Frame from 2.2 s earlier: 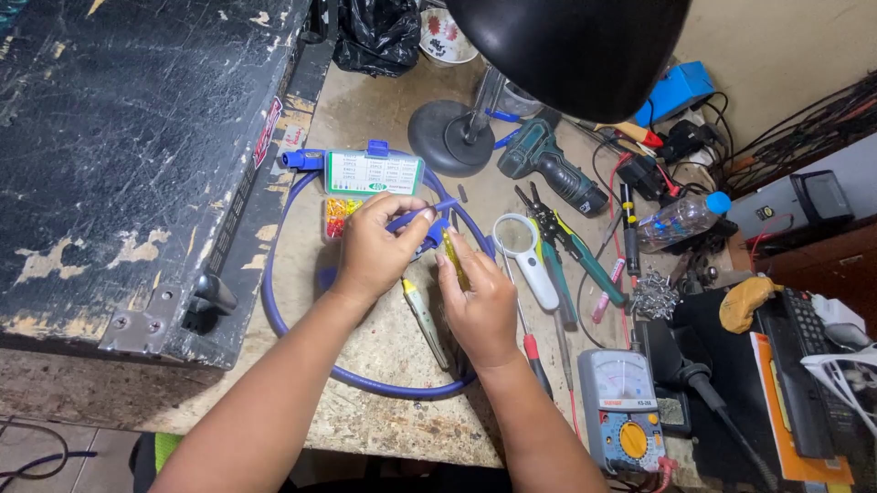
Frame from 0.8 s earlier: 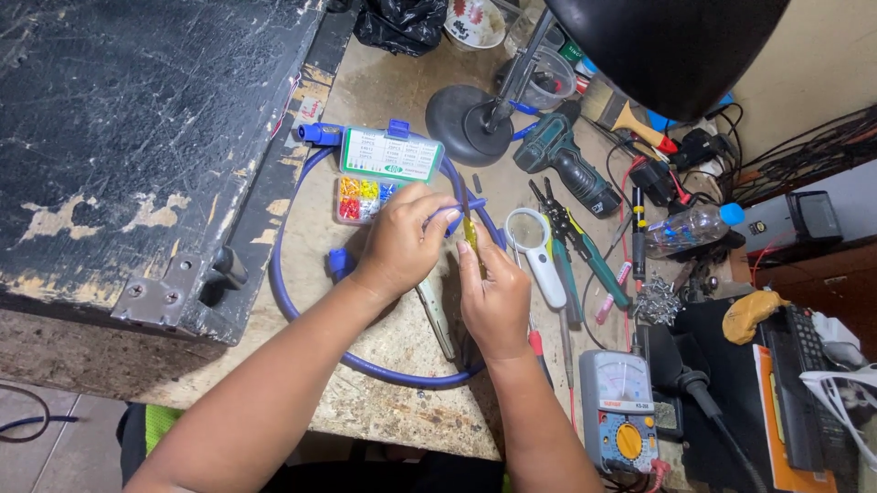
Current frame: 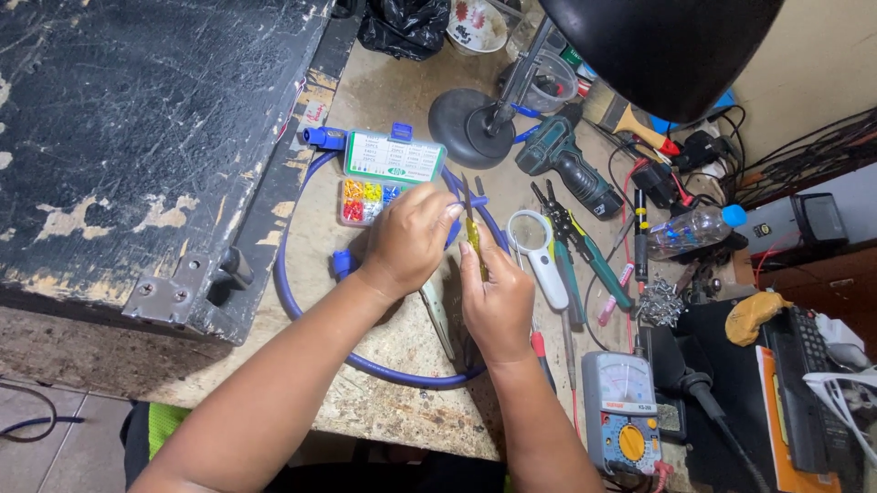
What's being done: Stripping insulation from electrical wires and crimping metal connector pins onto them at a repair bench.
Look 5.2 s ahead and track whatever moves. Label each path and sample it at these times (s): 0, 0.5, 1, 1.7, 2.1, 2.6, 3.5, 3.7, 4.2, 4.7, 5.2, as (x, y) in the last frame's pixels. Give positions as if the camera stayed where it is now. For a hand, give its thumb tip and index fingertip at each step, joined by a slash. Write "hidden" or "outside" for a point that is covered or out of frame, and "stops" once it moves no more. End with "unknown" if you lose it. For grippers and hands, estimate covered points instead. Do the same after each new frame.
blue cable with connectors: (455, 210) (462, 209) (449, 207) (443, 202) (447, 199) (461, 207) (444, 216) (444, 218) (475, 233) (473, 247) (464, 240)
yellow utility knife: (471, 233) (478, 230) (472, 228) (462, 232) (460, 242) (471, 244) (463, 239) (461, 237) (537, 243) (518, 253) (528, 243)
left hand: (457, 205)/(458, 200) (463, 212)/(463, 203) (456, 210)/(450, 199) (448, 202)/(443, 196) (441, 196)/(438, 194) (454, 204)/(449, 209) (438, 201)/(445, 230) (439, 204)/(443, 237) (466, 229)/(474, 221) (475, 253)/(484, 236) (462, 264)/(480, 201)
right hand: (467, 247)/(472, 225) (472, 241)/(476, 217) (466, 239)/(470, 216) (456, 242)/(463, 219) (454, 255)/(458, 235) (466, 252)/(470, 230) (464, 256)/(465, 230) (462, 251)/(461, 227) (497, 235)/(494, 229) (501, 234)/(483, 229) (491, 236)/(483, 232)

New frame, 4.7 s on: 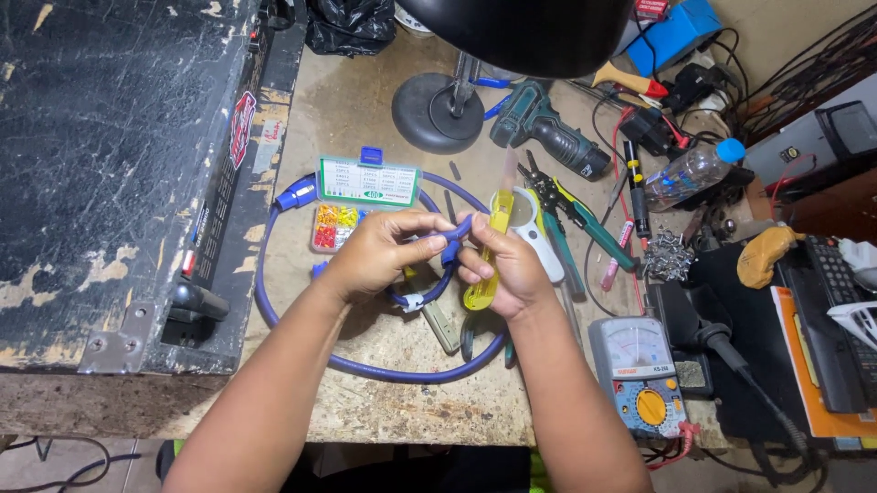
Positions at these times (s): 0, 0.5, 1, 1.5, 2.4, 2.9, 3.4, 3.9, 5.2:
blue cable with connectors: (447, 236) (433, 231) (430, 225) (427, 224) (425, 224) (431, 229) (435, 234) (429, 229) (449, 217)
yellow utility knife: (496, 233) (501, 221) (478, 215) (459, 226) (459, 227) (456, 230) (454, 232) (452, 232) (506, 221)
left hand: (446, 242)/(453, 223) (433, 255)/(444, 188) (428, 240)/(438, 187) (424, 226)/(432, 192) (423, 227)/(431, 194) (427, 236)/(432, 201) (431, 245)/(434, 206) (427, 238)/(431, 199) (436, 218)/(445, 212)
right hand: (475, 216)/(457, 215) (461, 221)/(455, 218) (481, 224)/(469, 213) (460, 232)/(449, 214) (464, 234)/(450, 217) (461, 237)/(448, 219) (458, 240)/(447, 222) (457, 240)/(448, 225) (474, 207)/(467, 204)

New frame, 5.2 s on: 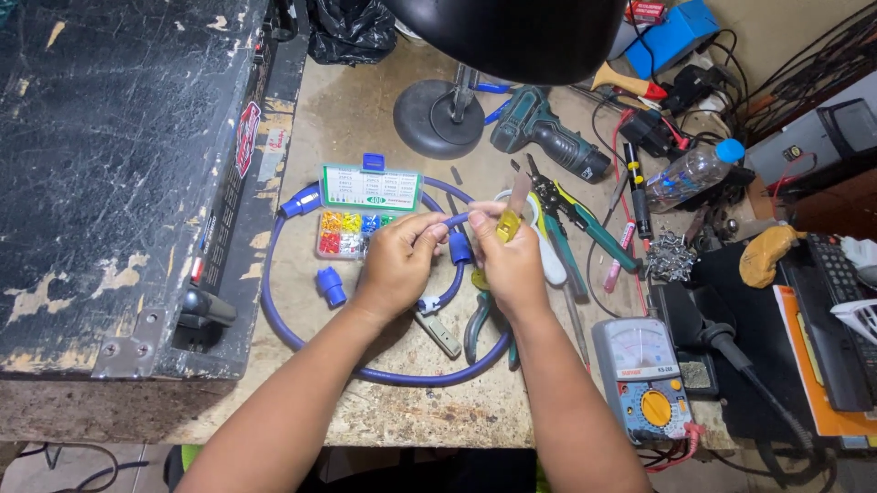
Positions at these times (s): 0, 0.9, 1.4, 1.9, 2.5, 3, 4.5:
blue cable with connectors: (452, 222) (432, 209) (436, 213) (437, 218) (460, 232) (457, 235) (450, 246)
yellow utility knife: (508, 225) (451, 228) (444, 224) (471, 231) (518, 230) (506, 235) (506, 239)
left hand: (439, 223)/(449, 217) (425, 211)/(426, 204) (434, 220)/(431, 214) (437, 220)/(436, 212) (454, 233)/(467, 229) (462, 246)/(459, 223) (454, 275)/(458, 204)
right hand: (477, 212)/(470, 209) (449, 232)/(446, 221) (446, 233)/(445, 219) (458, 231)/(455, 218) (480, 213)/(473, 200) (478, 219)/(458, 210) (466, 231)/(460, 225)

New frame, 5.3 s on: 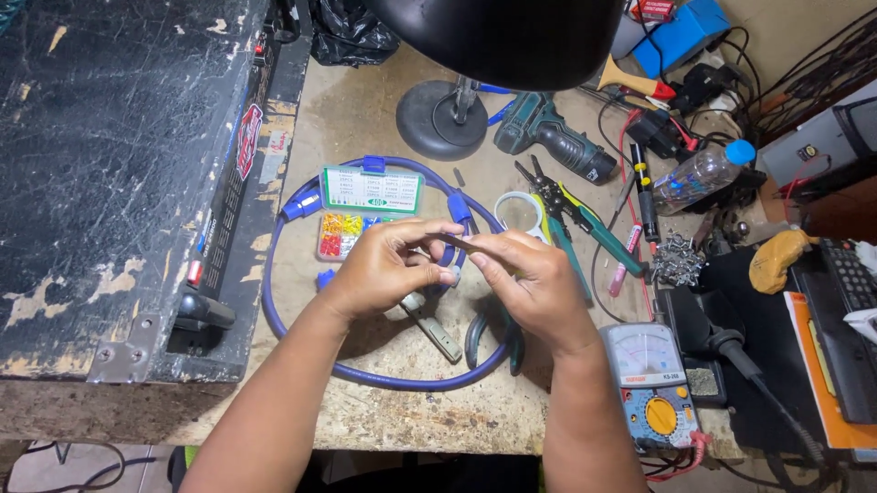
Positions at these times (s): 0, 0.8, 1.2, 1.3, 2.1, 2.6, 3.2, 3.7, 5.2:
blue cable with connectors: (452, 263) (449, 263) (453, 265) (451, 262) (447, 254) (457, 231) (460, 247) stops
yellow utility knife: (477, 249) (479, 255) (474, 257) (475, 254) (472, 245) (516, 242) (524, 245) (534, 247) (517, 248)
left hand: (456, 278)/(459, 225) (457, 285)/(458, 234) (460, 289)/(463, 239) (459, 287)/(462, 238) (454, 277)/(461, 229) (444, 233)/(453, 221) (457, 250)/(461, 237) (467, 263)/(470, 246) (458, 253)/(467, 245)
right hand: (475, 252)/(459, 240) (479, 256)/(460, 244) (473, 259)/(453, 247) (471, 258)/(453, 247) (468, 258)/(457, 244) (480, 233)/(484, 227) (483, 237)/(482, 224) (492, 247)/(487, 233) (485, 229)/(476, 233)

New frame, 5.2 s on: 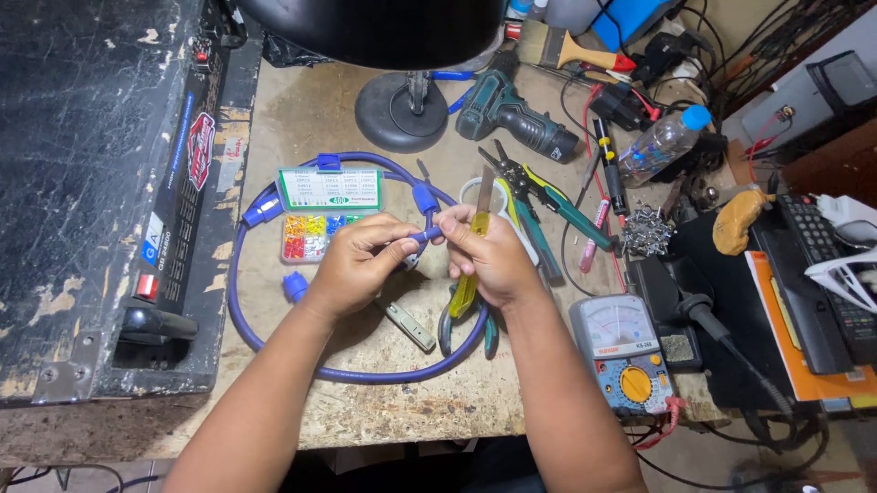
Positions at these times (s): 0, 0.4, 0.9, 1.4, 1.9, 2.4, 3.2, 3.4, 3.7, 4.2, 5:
blue cable with connectors: (422, 237) (431, 253) (411, 273) (407, 280) (418, 244) (415, 227) (433, 250) (436, 254) (441, 249) (433, 241) (399, 214)
yellow utility knife: (477, 230) (467, 251) (469, 267) (469, 279) (590, 200) (499, 237) (509, 246) (511, 249) (515, 252) (493, 226) (454, 204)
left hand: (416, 240)/(425, 231) (427, 256)/(434, 267) (447, 274)/(417, 286) (446, 277)/(403, 296) (429, 244)/(438, 245) (418, 232)/(405, 216) (437, 259)/(398, 222) (439, 261)/(405, 226) (434, 253)/(436, 237) (423, 241)/(439, 247) (389, 217)/(412, 212)
right hand: (442, 214)/(435, 219) (440, 255)/(427, 249) (445, 268)/(428, 261) (442, 274)/(422, 268) (531, 196)/(528, 183) (488, 223)/(481, 189) (514, 235)/(528, 231) (497, 240)/(510, 233) (475, 248)/(475, 225) (457, 218)/(451, 215) (417, 202)/(414, 198)

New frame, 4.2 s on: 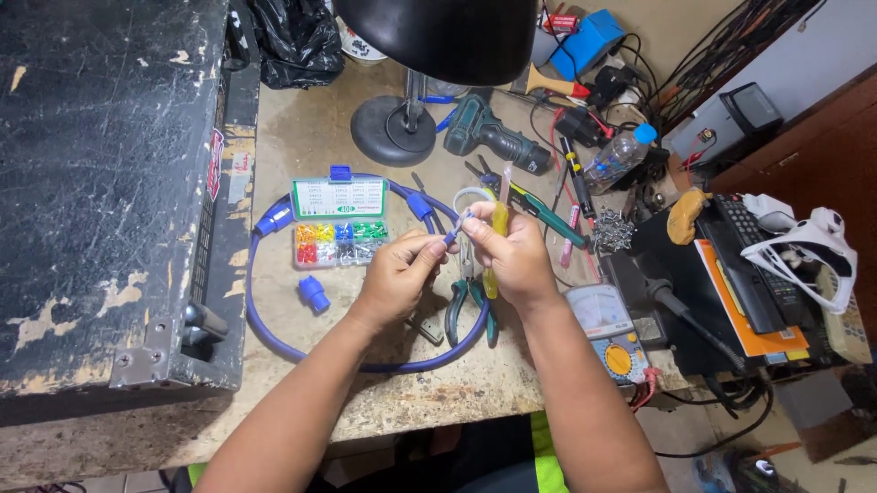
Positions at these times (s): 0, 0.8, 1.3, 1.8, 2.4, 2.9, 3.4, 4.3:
blue cable with connectors: (448, 240) (414, 218) (412, 231) (407, 228) (407, 242) (403, 258) (389, 274) (352, 319)
yellow utility knife: (499, 225) (463, 207) (461, 216) (457, 216) (460, 217) (454, 223) (507, 213) (430, 228)
left hand: (442, 238)/(455, 244) (405, 221)/(423, 216) (401, 221)/(422, 220) (411, 218)/(412, 208) (403, 214)/(402, 217) (410, 230)/(407, 227) (380, 215)/(388, 222) (348, 282)/(340, 278)
right hand: (467, 219)/(461, 217) (430, 206)/(427, 203) (436, 198)/(428, 202) (426, 206)/(421, 206) (429, 209)/(425, 217) (418, 219)/(416, 218) (520, 165)/(492, 185) (420, 238)/(419, 206)

